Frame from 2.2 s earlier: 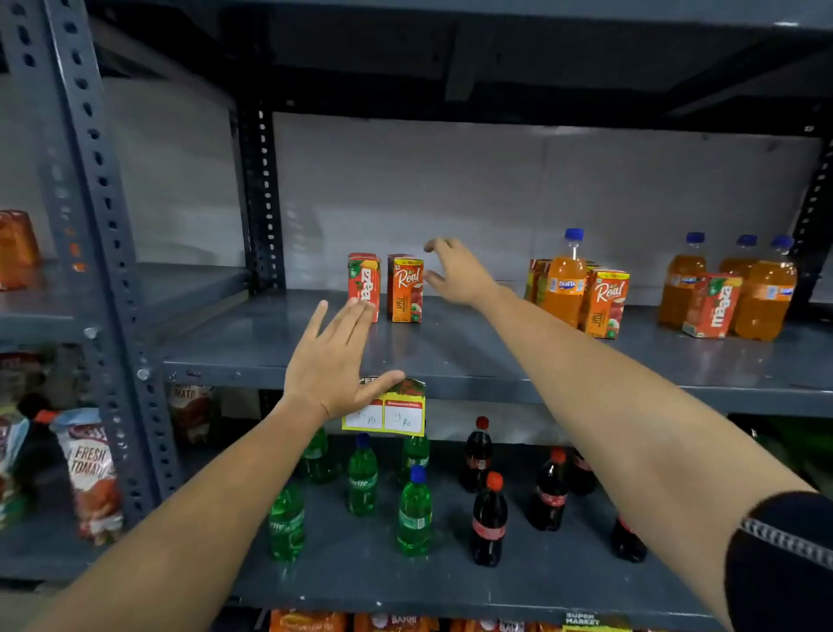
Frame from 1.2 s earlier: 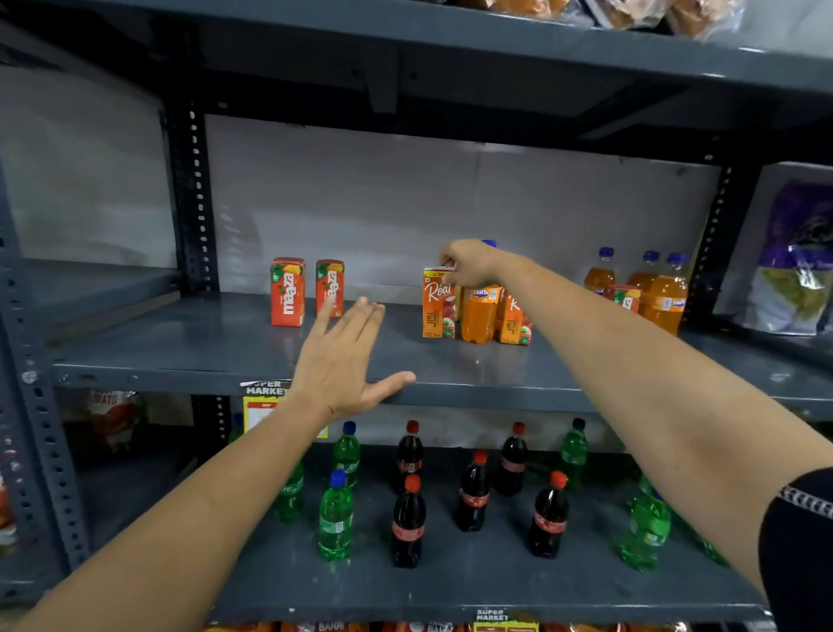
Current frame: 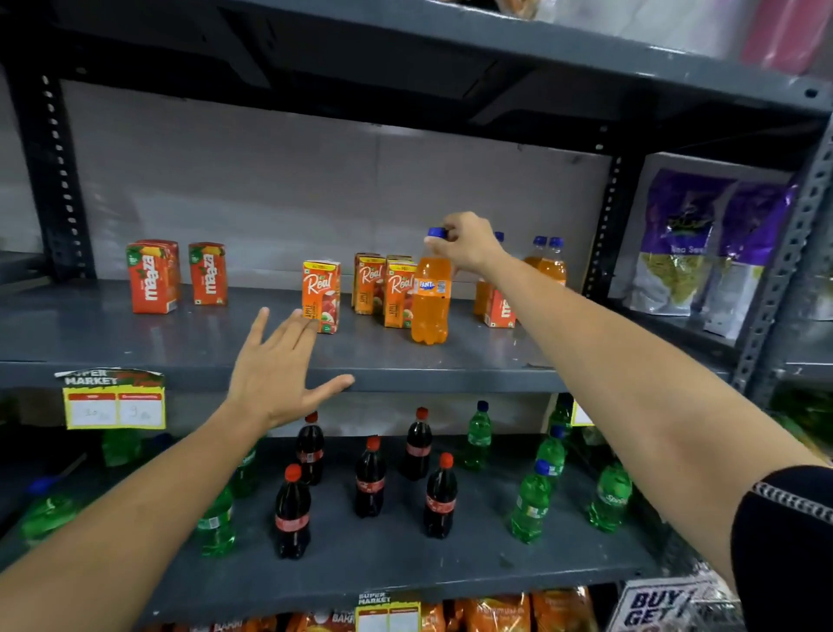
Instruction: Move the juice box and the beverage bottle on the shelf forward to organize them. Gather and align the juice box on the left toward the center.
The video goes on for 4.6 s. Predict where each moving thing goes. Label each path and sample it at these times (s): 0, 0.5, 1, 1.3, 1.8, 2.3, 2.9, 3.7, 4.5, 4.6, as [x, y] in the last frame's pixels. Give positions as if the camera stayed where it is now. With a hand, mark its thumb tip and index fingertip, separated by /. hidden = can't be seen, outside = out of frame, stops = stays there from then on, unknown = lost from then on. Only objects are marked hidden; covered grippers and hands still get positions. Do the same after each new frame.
orange Real juice box: [320, 296] [320, 296] [320, 296] [320, 296] [320, 296] [320, 296] [320, 296] [362, 285] [357, 293] [357, 293]
orange Fanta bottle: [432, 291] [475, 284] [469, 281] stops
red Maaza juice box: [500, 309] [500, 309] [504, 300] [499, 306] [263, 305] [198, 279] [203, 283] stops
left hand: [351, 373]/[310, 322] [450, 367]/[401, 322] [449, 368]/[396, 323] [400, 374]/[350, 319] [192, 374]/[144, 327] [152, 376]/[125, 329] [161, 377]/[135, 325] [351, 373]/[310, 323] [147, 305]/[116, 300] [132, 291]/[104, 289]
right hand: [427, 238]/[437, 242] [473, 242]/[482, 237] [509, 290]/[498, 270] [494, 287]/[488, 270] [269, 280]/[268, 271] [197, 259]/[200, 248] [243, 259]/[248, 238] [360, 263]/[350, 253] [225, 283]/[251, 267] [202, 287]/[237, 268]

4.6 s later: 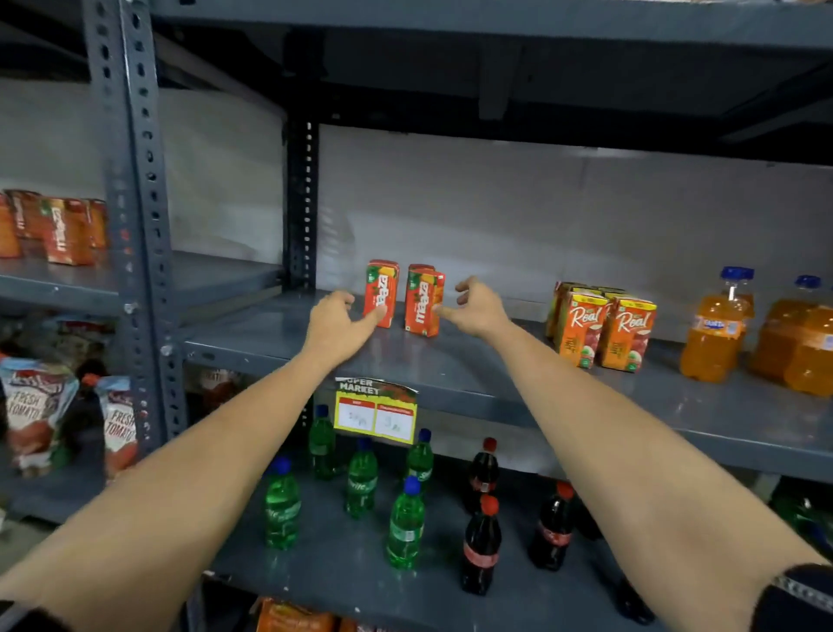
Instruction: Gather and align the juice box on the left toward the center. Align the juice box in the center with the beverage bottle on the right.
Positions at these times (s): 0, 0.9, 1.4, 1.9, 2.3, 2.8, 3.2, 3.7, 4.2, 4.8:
orange Real juice box: [582, 330] [582, 330] [582, 330] [582, 330] [582, 330] [582, 330] [582, 329] [588, 328] [588, 328] [605, 329]
left hand: [383, 308]/[354, 303] [375, 310]/[367, 295] [372, 309]/[366, 295] [378, 303]/[353, 287] [422, 333]/[399, 295] [560, 363]/[531, 329] [588, 354]/[557, 337] [594, 352]/[564, 341] [596, 357]/[556, 342] [672, 374]/[651, 377]
right hand: [431, 308]/[456, 291] [425, 305]/[435, 293] [426, 306]/[435, 291] [444, 285]/[479, 265] [502, 322]/[517, 308] [640, 356]/[661, 353] [626, 361]/[636, 346] [635, 360]/[640, 349] [634, 357]/[648, 343] [727, 371]/[748, 384]

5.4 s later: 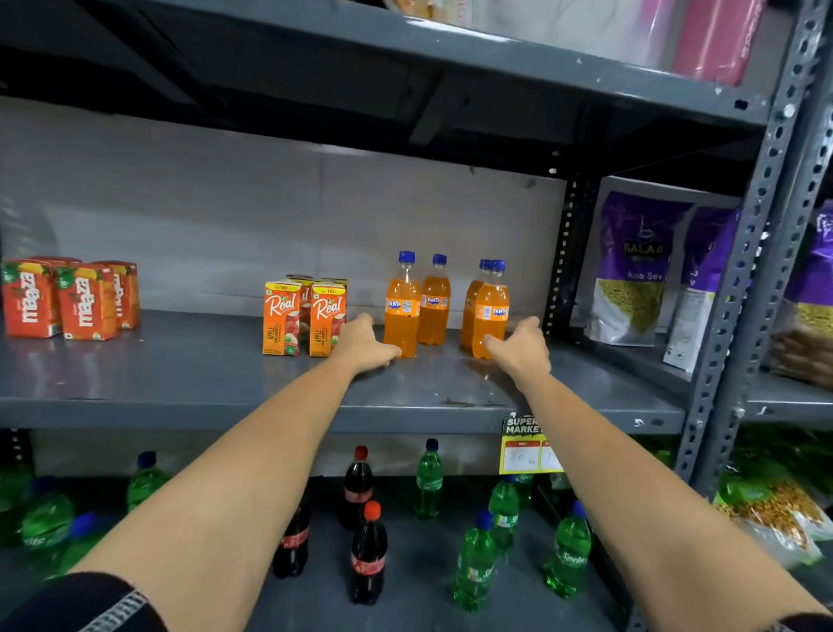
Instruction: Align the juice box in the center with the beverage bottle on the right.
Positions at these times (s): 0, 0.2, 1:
orange Fanta bottle: [402, 308] [406, 308] [442, 310]
left hand: [397, 352]/[377, 327] [411, 344]/[398, 329] [453, 347]/[427, 330]
right hand: [484, 338]/[517, 329] [477, 342]/[502, 334] [473, 346]/[493, 336]

